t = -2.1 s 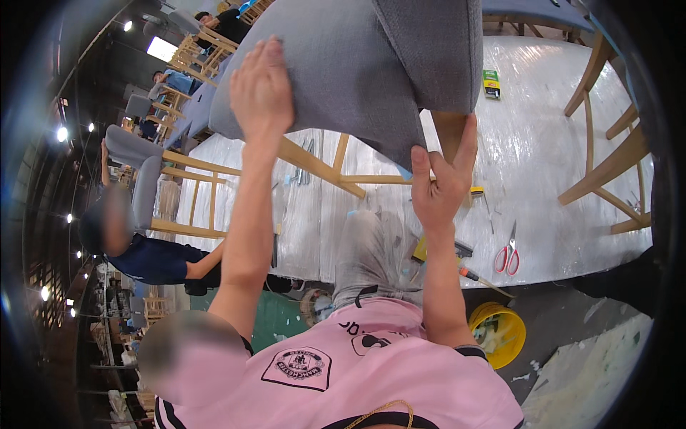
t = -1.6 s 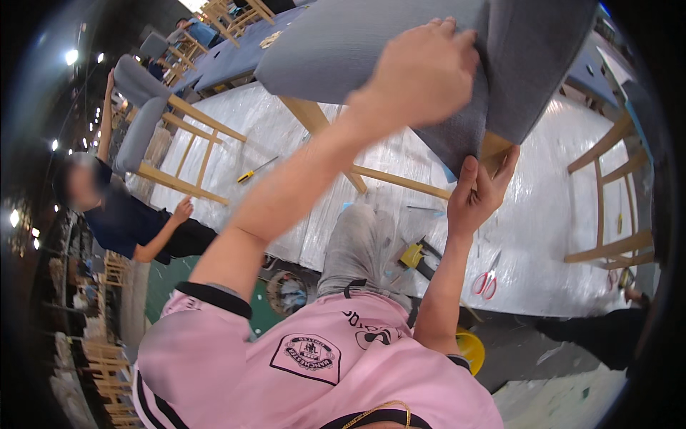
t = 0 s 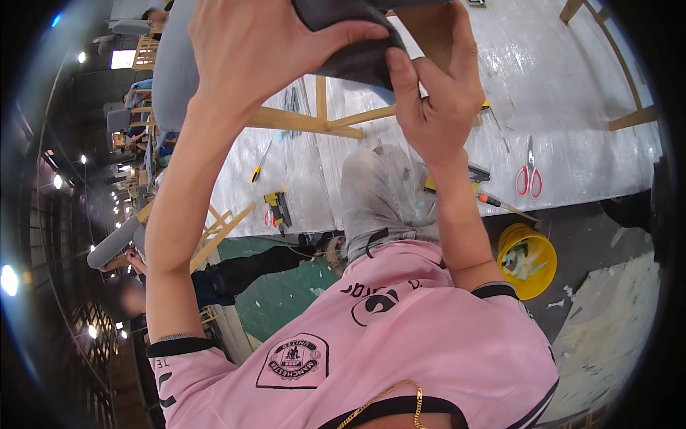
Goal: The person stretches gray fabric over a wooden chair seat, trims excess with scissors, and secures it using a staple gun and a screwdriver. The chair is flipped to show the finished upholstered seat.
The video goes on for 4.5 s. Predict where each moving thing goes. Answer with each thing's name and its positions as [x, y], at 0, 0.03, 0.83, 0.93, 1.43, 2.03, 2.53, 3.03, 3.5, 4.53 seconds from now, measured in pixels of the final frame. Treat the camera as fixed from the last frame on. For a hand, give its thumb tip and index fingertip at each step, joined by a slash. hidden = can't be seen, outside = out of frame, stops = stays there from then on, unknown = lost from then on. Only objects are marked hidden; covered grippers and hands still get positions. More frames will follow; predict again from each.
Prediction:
wooden chair with gray fabric cover: [322, 32] [320, 35] [310, 17] [317, 21] [319, 12] [320, 11] [327, 13] [332, 22] [319, 11] [324, 5]
left hand: [367, 29]/outside [367, 28]/outside [372, 16]/outside [368, 12]/outside [369, 23]/outside [362, 40]/outside [357, 51]/outside [344, 38]/outside [368, 16]/outside outside
right hand: [393, 52]/[420, 70] [391, 52]/[418, 71] [429, 58]/[441, 58] [407, 67]/[422, 52] [361, 50]/[380, 56] [375, 66]/[404, 76] [379, 65]/[409, 79] [388, 56]/[412, 62] [396, 57]/[417, 55] outside/[422, 14]

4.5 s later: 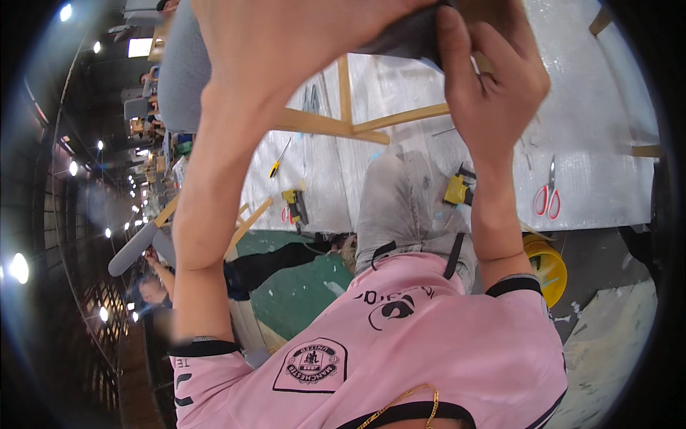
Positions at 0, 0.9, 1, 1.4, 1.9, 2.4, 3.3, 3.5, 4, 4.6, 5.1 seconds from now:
wooden chair with gray fabric cover: [343, 27] outside outside outside outside outside outside outside outside outside outside
yellow pneumatic staple gun with orange coupling: [462, 190] [462, 190] [462, 190] [462, 190] [462, 190] [462, 190] [494, 188] [501, 146] outside outside outside
right hand: [444, 12]/[458, 41] outside outside outside outside [388, 13]/[378, 23] [487, 184]/[491, 177] [483, 147]/[513, 135] outside outside outside

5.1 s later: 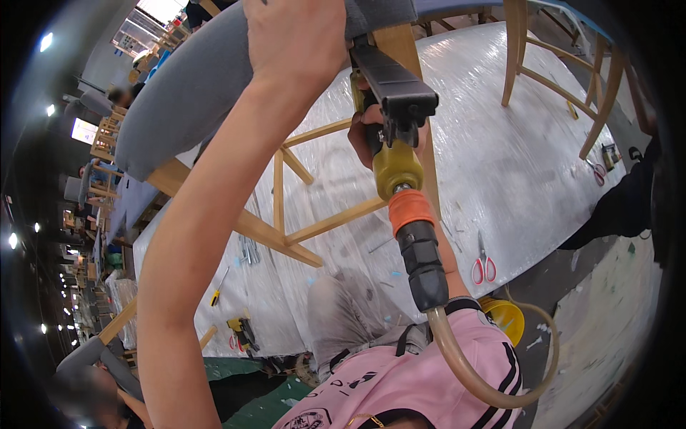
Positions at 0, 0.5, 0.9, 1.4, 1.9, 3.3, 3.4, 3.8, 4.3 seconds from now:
wooden chair with gray fabric cover: [268, 70] [279, 60] [275, 60] [284, 78] [262, 89] [270, 101] stops
yellow pneumatic staple gun with orange coupling: [388, 118] [541, 244] [449, 300] [440, 297] [474, 352] stops
long screwdriver with yellow and black handle: [390, 238] [390, 238] [390, 238] [390, 238] [390, 238] [379, 118] [383, 122] [409, 184] [438, 149]
left hand: [324, 18]/outside [321, 60]/outside [334, 51]/outside [319, 80]/[350, 10] [336, 74]/[320, 69] [354, 97]/[337, 94] [355, 98]/[337, 95] [362, 96]/[340, 91] [369, 73]/[339, 67]
right hand: [354, 124]/[368, 114] [433, 205]/[449, 193] [427, 281]/[430, 277] [409, 289]/[410, 294] [419, 225]/[419, 216] [334, 102]/[339, 100] [340, 100]/[344, 101] [380, 172]/[381, 176] [392, 119]/[388, 109]

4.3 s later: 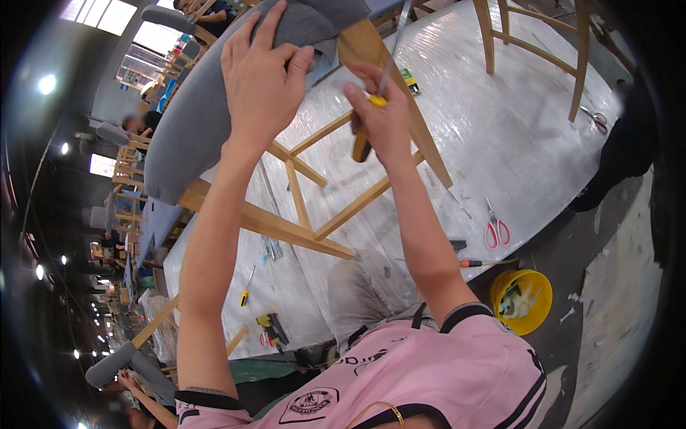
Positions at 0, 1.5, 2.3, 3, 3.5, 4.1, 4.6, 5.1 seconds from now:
wooden chair with gray fabric cover: [247, 91] [257, 76] [264, 87] [275, 96] [281, 102] [282, 105] [267, 94] [262, 95]
long screwdriver with yellow and black handle: [379, 94] [322, 153] [311, 141] [319, 162] [281, 190] [289, 197] [434, 64] outside
left hand: [313, 54]/[295, 57] [288, 36]/[275, 28] [298, 83]/[273, 2] [314, 106]/[280, 9] [321, 119]/[279, 15] [321, 120]/[279, 18] [298, 88]/[265, 4] [299, 85]/[270, 0]
right hand: [345, 85]/[345, 80] [323, 144]/[313, 170] [315, 130]/[306, 169] [325, 155]/[318, 192] [297, 161]/[275, 196] [307, 172]/[289, 210] [527, 85]/[483, 107] outside

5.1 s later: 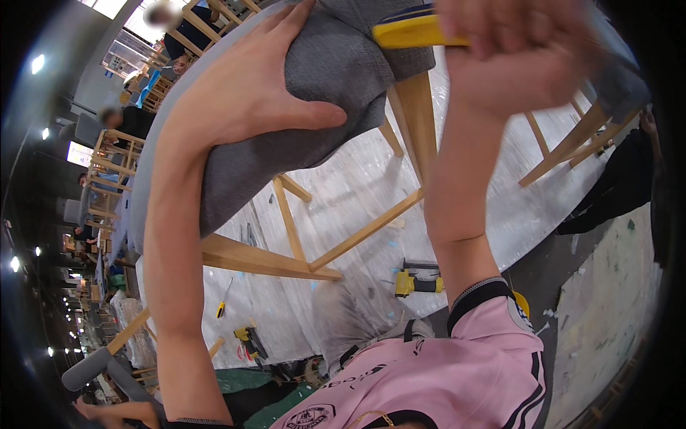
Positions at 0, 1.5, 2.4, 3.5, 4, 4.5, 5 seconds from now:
wooden chair with gray fabric cover: [284, 118] [258, 81] [231, 106] [259, 106] [250, 104] [248, 112] [254, 114]
long screwdriver with yellow and black handle: [498, 32] [461, 152] [233, 176] [369, 100] [378, 168] [344, 174] [292, 174]
left hand: [332, 114]/[310, 0] [219, 38]/[223, 32] [160, 113]/[163, 103] [348, 77]/[322, 75] [322, 60]/[302, 65] [341, 72]/[321, 67] [353, 102]/[328, 90]

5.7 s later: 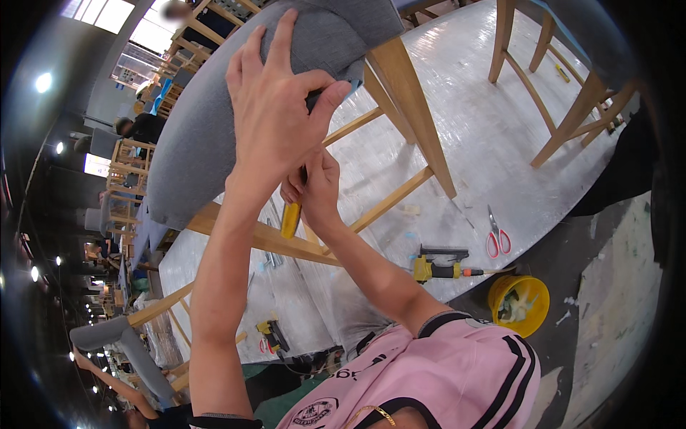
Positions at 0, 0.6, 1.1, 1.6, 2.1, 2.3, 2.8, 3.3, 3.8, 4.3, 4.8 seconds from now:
wooden chair with gray fabric cover: [263, 107] [262, 88] [281, 88] [274, 91] [263, 67] [256, 60] [247, 75] [235, 85] stops
long screwdriver with yellow and black handle: [300, 172] [312, 159] [500, 98] [417, 12] [460, 277] [455, 300] [395, 171] [370, 130] [372, 117] [353, 69] [367, 107]
left hand: [349, 91]/[326, 86] [280, 70]/[273, 42] [234, 61]/[232, 45] [232, 67]/[232, 52] [211, 42]/[214, 38] [205, 47]/[205, 44] [188, 68]/[189, 69] [178, 79]/[184, 81] [183, 74]/[188, 84] stops
right hand: [317, 141]/[294, 163] [326, 134]/[305, 160] [574, 123]/[515, 100] outside [448, 265]/[449, 275] [443, 302]/[448, 295] [407, 209]/[405, 173] [387, 155]/[384, 126] [397, 134]/[384, 111] [399, 94]/[366, 46] [395, 131]/[382, 93]

